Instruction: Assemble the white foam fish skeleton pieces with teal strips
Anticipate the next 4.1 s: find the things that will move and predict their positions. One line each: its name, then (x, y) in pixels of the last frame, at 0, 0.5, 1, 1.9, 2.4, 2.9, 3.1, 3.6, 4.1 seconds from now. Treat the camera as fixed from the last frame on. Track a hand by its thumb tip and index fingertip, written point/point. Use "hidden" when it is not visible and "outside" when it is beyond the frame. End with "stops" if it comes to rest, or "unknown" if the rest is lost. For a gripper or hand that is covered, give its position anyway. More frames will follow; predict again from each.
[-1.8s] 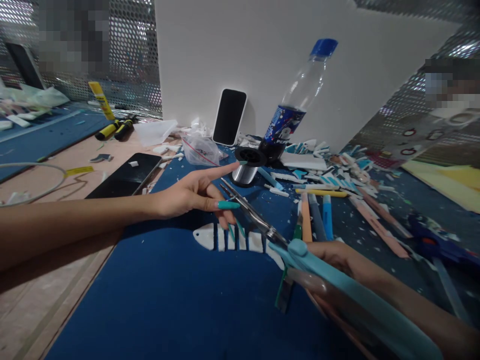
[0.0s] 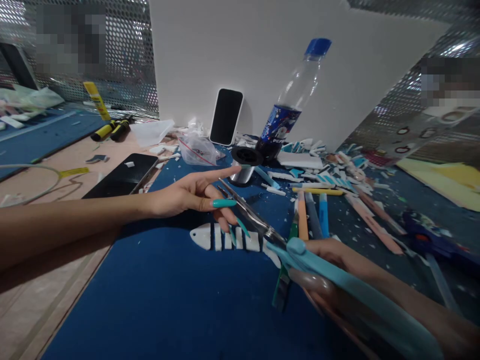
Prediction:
large scissors with light blue handles: (291, 250) (292, 249) (291, 250) (291, 249) (292, 237) (291, 230) (291, 227) (279, 225) (273, 222)
white foam fish skeleton: (234, 238) (234, 238) (234, 238) (234, 238) (239, 229) stops
left hand: (222, 205)/(243, 167) (222, 206)/(243, 167) (221, 207)/(240, 165) (222, 212)/(243, 170) (227, 204)/(233, 160) (223, 176)/(218, 191) (217, 171)/(216, 188) (224, 184)/(218, 195) (225, 200)/(226, 195)
right hand: (304, 269)/(317, 285) (301, 267)/(320, 289) (293, 272)/(303, 286) (300, 262)/(290, 261) (295, 246)/(319, 280) unknown

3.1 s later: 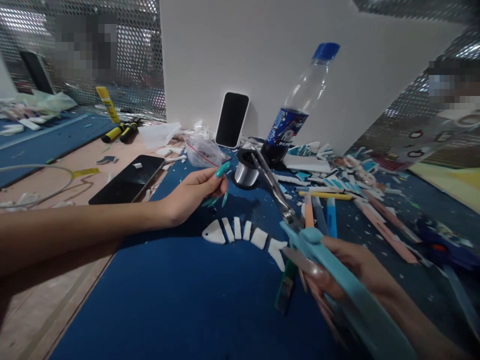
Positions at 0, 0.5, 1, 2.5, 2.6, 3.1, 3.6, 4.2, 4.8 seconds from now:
large scissors with light blue handles: (299, 232) (286, 229) (280, 226) (277, 230) (277, 230) (277, 228) (278, 229) (308, 213) (317, 209)
left hand: (223, 173)/(222, 191) (231, 187)/(225, 198) (232, 203)/(233, 198) (224, 214)/(232, 200) (224, 214)/(229, 200) (228, 214)/(228, 202) (224, 213)/(225, 199) (239, 197)/(234, 205) (232, 187)/(228, 200)
right hand: (286, 261)/(303, 272) (274, 260)/(298, 253) (285, 248)/(299, 240) (289, 246)/(296, 238) (287, 245)/(295, 238) (286, 244)/(297, 243) (294, 242)/(299, 245) (313, 230)/(323, 247) (317, 224)/(328, 243)

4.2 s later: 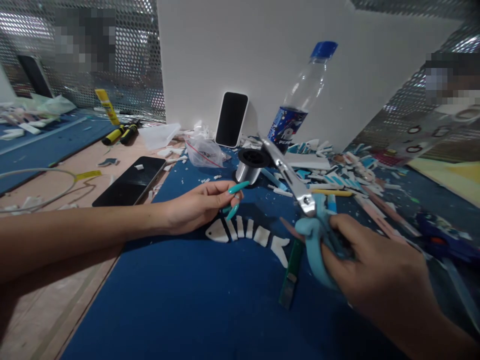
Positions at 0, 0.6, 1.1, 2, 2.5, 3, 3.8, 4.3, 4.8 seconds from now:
large scissors with light blue handles: (309, 210) (319, 206) (320, 201) (311, 201) (310, 205) (310, 207) (306, 214) (302, 219) (284, 237)
left hand: (242, 196)/(237, 203) (234, 186)/(230, 199) (223, 176)/(225, 184) (217, 174)/(217, 191) (218, 204)/(214, 202) (226, 189)/(222, 196) (233, 171)/(237, 182) (231, 185)/(217, 203) (227, 204)/(224, 214)
right hand: (315, 226)/(324, 243) (318, 221)/(330, 239) (311, 216)/(324, 235) (313, 219)/(329, 233) (312, 220)/(324, 234) (314, 224)/(318, 234) (312, 232)/(309, 238) (305, 243)/(310, 245) (301, 254)/(306, 256)

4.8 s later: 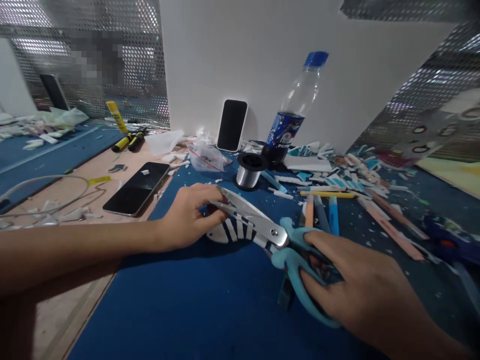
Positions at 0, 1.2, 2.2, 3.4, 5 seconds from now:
left hand: (225, 206)/(223, 216) (226, 201)/(211, 217) stops
right hand: (298, 254)/(303, 257) (292, 260)/(296, 257) (293, 262)/(296, 254) (297, 273)/(307, 263) (293, 272)/(303, 268)

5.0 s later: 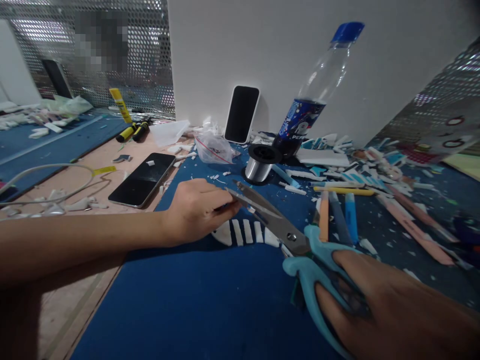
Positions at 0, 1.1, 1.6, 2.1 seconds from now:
large scissors with light blue handles: (298, 244) (300, 245) (304, 253) (306, 244)
left hand: (240, 199)/(219, 213) (241, 199)/(223, 210) (241, 198)/(230, 203) (240, 199)/(235, 207)
right hand: (309, 273)/(319, 269) (323, 293)/(312, 277) (310, 271)/(323, 285) (306, 265)/(331, 287)

